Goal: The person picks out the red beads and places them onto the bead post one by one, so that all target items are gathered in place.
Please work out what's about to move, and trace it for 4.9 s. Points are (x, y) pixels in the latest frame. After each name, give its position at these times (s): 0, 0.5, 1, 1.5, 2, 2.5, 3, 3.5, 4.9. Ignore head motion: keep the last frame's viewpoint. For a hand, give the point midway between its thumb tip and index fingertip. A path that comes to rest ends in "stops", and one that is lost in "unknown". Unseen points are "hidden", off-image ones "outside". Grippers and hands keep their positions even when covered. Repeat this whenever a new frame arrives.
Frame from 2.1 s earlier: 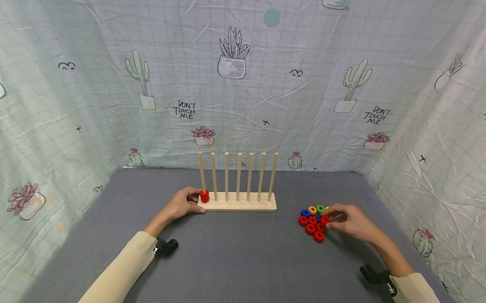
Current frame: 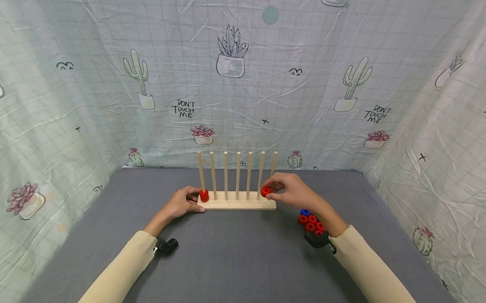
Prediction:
red ring bead: (266, 192) (255, 189) (250, 185) (242, 182) (232, 175) (216, 165) (207, 154) (201, 149) (199, 151)
right hand: (263, 194) (253, 192) (248, 188) (240, 185) (229, 177) (214, 165) (203, 156) (197, 149) (196, 150)

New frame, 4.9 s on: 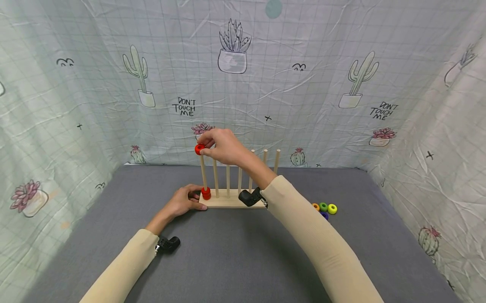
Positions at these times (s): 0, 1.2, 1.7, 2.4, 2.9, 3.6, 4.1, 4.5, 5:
red ring bead: (200, 149) (205, 187) stops
right hand: (197, 149) (214, 157) (231, 174) (258, 192) (279, 199) (307, 209) (317, 220) (320, 223) (322, 226)

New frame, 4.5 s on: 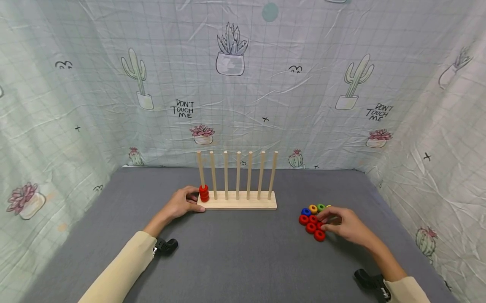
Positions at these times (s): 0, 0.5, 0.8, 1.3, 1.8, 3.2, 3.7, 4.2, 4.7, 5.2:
red ring bead: (320, 226) (320, 226) (321, 226) (322, 225) (322, 220) (294, 205) (284, 201) (273, 197) (261, 190) (252, 186)
right hand: (318, 224) (321, 227) (320, 228) (321, 228) (320, 221) (291, 208) (282, 203) (271, 198) (259, 192) (250, 188)

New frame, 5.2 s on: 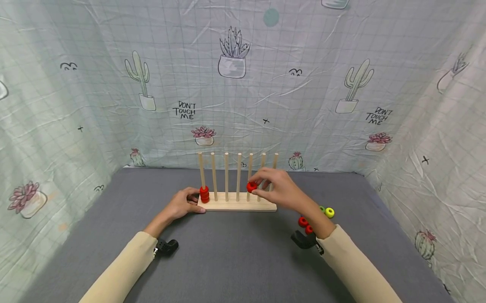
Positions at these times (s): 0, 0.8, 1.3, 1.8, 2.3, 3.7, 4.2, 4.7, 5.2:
red ring bead: (252, 187) (236, 178) (223, 172) (212, 163) (205, 153) (200, 152) (204, 186) stops
right hand: (250, 189) (234, 180) (220, 174) (209, 164) (201, 153) (196, 153) (197, 152) (202, 151) (214, 158)

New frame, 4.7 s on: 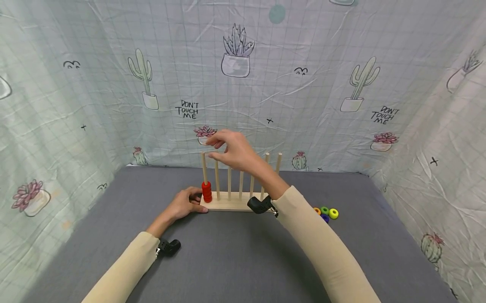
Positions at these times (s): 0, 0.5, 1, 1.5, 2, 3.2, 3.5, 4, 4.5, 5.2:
right hand: (205, 151) (217, 158) (226, 173) (242, 194) (262, 206) (312, 217) (316, 221) (316, 222) (314, 223) (312, 215)

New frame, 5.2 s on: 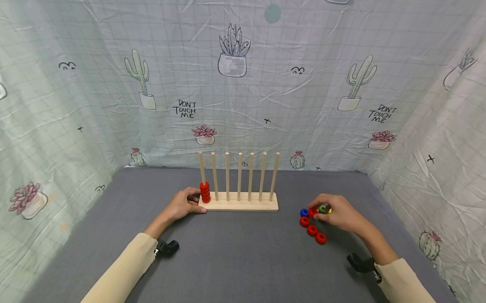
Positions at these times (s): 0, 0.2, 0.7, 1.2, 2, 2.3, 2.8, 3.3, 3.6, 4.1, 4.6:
red ring bead: (313, 213) (308, 209) (294, 203) (278, 195) (250, 181) (240, 177) (226, 172) (213, 164) (209, 158) (205, 151) (201, 150)
right hand: (310, 214) (306, 211) (292, 204) (275, 197) (248, 184) (238, 179) (223, 173) (209, 164) (206, 160) (200, 150) (196, 149)

